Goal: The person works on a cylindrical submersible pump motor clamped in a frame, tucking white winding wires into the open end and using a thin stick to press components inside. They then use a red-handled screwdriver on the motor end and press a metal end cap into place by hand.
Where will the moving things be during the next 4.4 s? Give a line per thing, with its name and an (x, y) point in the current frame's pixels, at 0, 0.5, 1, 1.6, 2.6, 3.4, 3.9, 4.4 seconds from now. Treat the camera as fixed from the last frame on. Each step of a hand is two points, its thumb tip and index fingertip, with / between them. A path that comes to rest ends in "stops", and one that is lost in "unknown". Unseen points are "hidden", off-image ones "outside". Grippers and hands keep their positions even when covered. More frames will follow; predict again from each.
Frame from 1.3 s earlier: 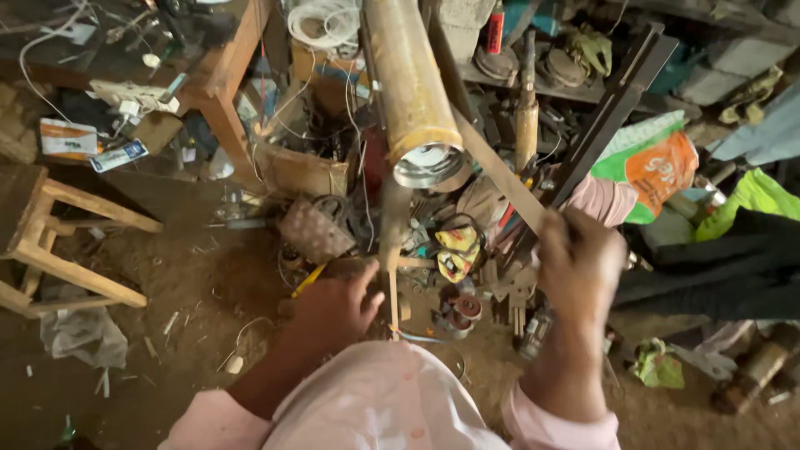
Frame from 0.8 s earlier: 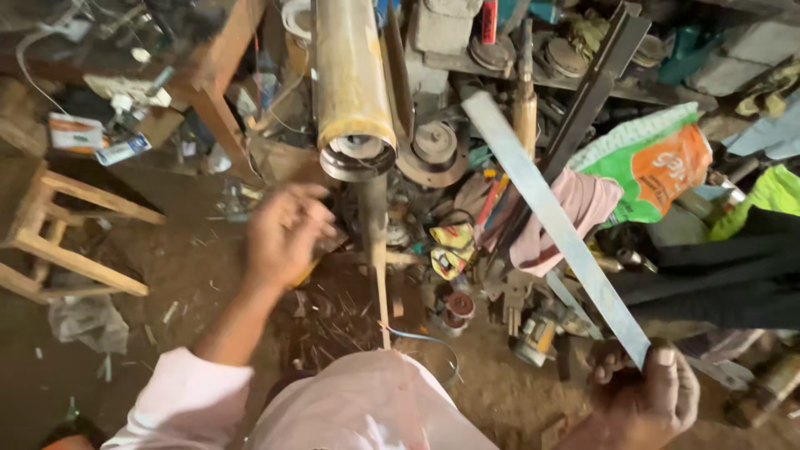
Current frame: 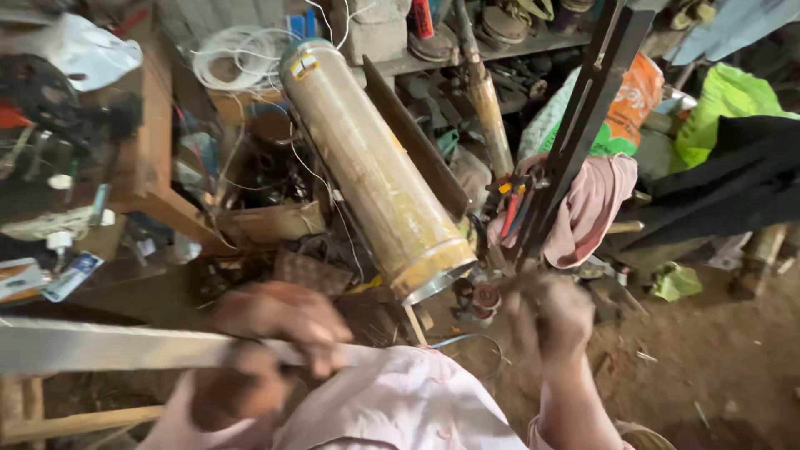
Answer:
long flat metal strip: (156, 349) (85, 334) outside outside hidden hidden hidden hidden
green-handled long screwdriver: hidden (446, 194) (267, 392) outside hidden hidden hidden hidden
left hand: (260, 358)/(315, 339) (147, 321)/(191, 307) outside/(260, 412) outside unknown
right hand: (505, 295)/(504, 289) (485, 235)/(483, 218) (685, 326)/(699, 321) outside outside (426, 417)/(423, 387) (487, 375)/(489, 349) (378, 334)/(383, 308)

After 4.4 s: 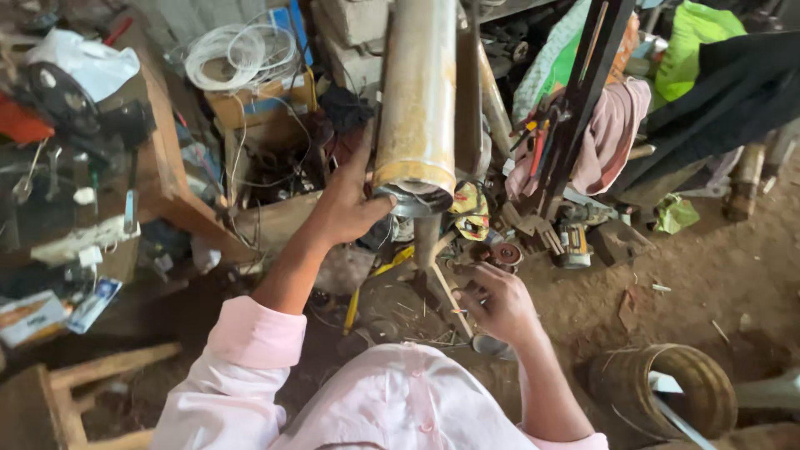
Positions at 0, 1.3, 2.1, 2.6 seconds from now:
left hand: (392, 198)/(375, 118) (384, 205)/(390, 195) (334, 170)/(337, 172) (297, 242)/(303, 228)
right hand: (458, 293)/(458, 268) (410, 210)/(417, 215) (335, 218)/(351, 202) (357, 220)/(368, 210)

